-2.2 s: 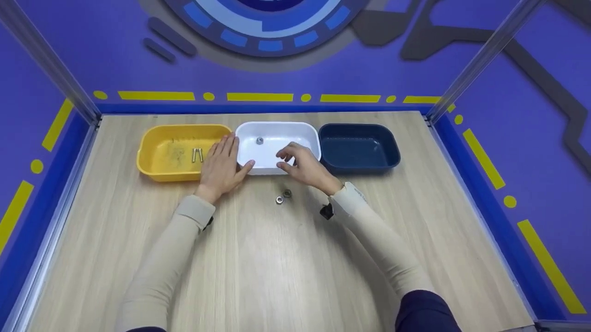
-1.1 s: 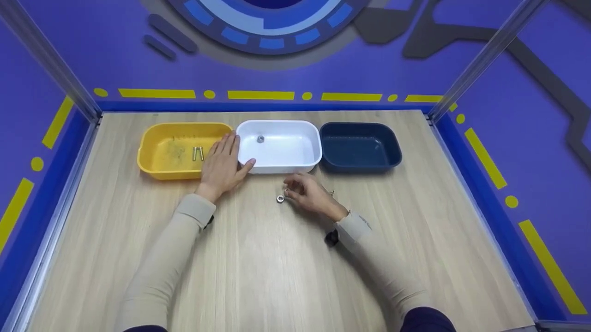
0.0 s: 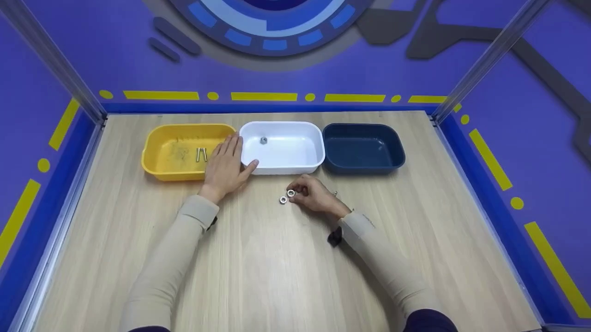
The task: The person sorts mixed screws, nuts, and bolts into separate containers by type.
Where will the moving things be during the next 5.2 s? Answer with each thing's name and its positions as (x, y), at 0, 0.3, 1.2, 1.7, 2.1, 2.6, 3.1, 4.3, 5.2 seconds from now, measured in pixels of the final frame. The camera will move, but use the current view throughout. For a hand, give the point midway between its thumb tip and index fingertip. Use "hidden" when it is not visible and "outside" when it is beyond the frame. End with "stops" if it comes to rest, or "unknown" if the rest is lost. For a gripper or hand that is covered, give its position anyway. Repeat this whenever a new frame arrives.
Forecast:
silver hex nut: (291, 193) (291, 193) (293, 190) (292, 181) (291, 173) (287, 158) (281, 143) (257, 147) (257, 147)
right hand: (292, 198) (293, 198) (293, 196) (293, 187) (292, 179) (289, 163) (282, 148) (281, 138) (280, 141)

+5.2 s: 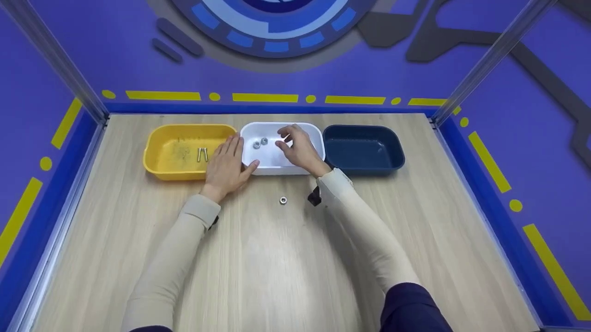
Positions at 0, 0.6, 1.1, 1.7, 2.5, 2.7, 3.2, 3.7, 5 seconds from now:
silver hex nut: (283, 200) (283, 200) (283, 200) (283, 200) (283, 200) (283, 199) (283, 200) (284, 198) (284, 177)
right hand: (281, 142) (281, 152) (282, 165) (285, 182) (286, 204) (285, 204) (285, 205) (285, 203) (286, 182)

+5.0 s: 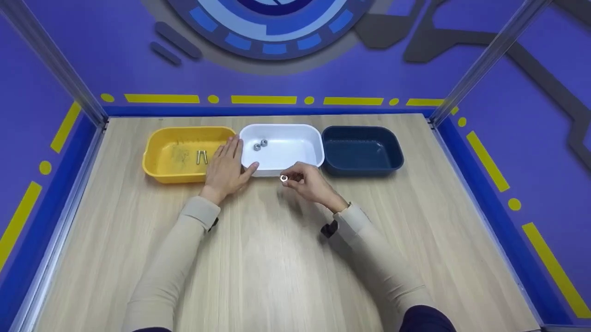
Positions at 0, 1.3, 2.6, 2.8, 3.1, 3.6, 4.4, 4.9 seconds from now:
silver hex nut: (284, 178) (276, 142) (267, 164) stops
right hand: (285, 184) (277, 146) (282, 141) (283, 142) (286, 143) (297, 141) (322, 146) (341, 143)

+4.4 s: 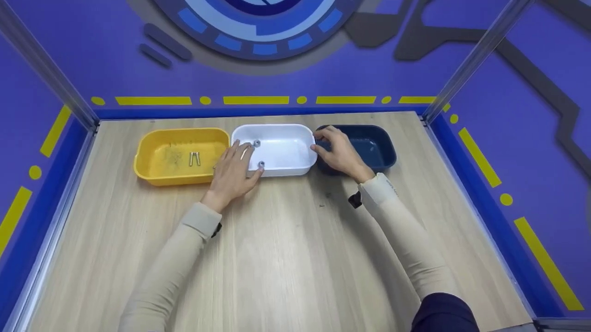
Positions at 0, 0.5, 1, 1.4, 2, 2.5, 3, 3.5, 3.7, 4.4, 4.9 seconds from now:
tiny dark screw: (321, 206) (321, 206) (321, 206) (321, 206) (321, 206) (321, 206) (322, 205) (322, 204) (322, 204) (325, 200) (330, 190)
left hand: (262, 160) (286, 173) (314, 191) (325, 202) (326, 205) (326, 207) (326, 209) (326, 208) (325, 208) (327, 204) (332, 194)
right hand: (315, 145) (333, 142) (358, 146) (373, 152) (385, 157) stops

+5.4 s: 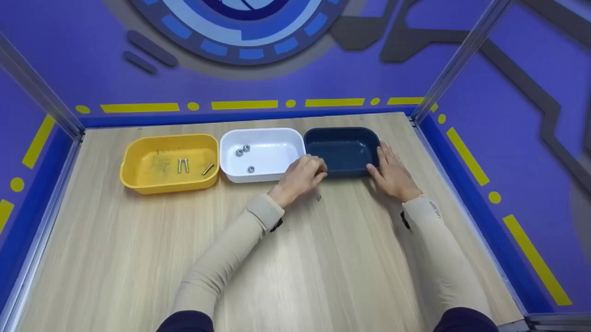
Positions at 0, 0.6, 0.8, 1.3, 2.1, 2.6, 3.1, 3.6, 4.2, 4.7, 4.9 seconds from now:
tiny dark screw: (326, 172) (331, 156) (333, 150) (335, 141) hidden hidden hidden hidden hidden hidden hidden
left hand: (329, 176) (333, 160) (335, 154) (338, 145) (334, 146) (333, 158) (329, 175) (328, 188) (324, 199) stops

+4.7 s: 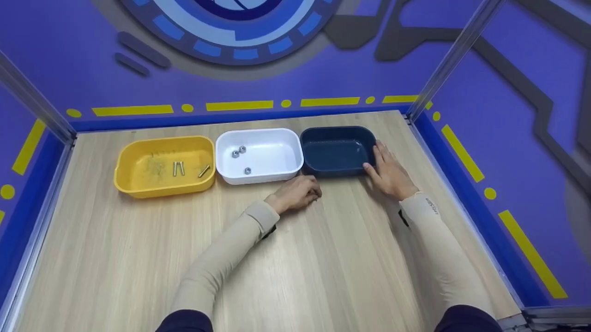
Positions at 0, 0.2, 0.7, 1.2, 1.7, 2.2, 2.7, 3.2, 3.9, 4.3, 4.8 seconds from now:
tiny dark screw: (317, 196) (318, 196) (320, 195) (325, 192) (330, 175) (336, 155) (341, 141) (342, 133) (338, 159) stops
left hand: (322, 200) (322, 200) (322, 201) (328, 196) (334, 178) (339, 159) (344, 144) (344, 137) (339, 138) (339, 139) (338, 144)

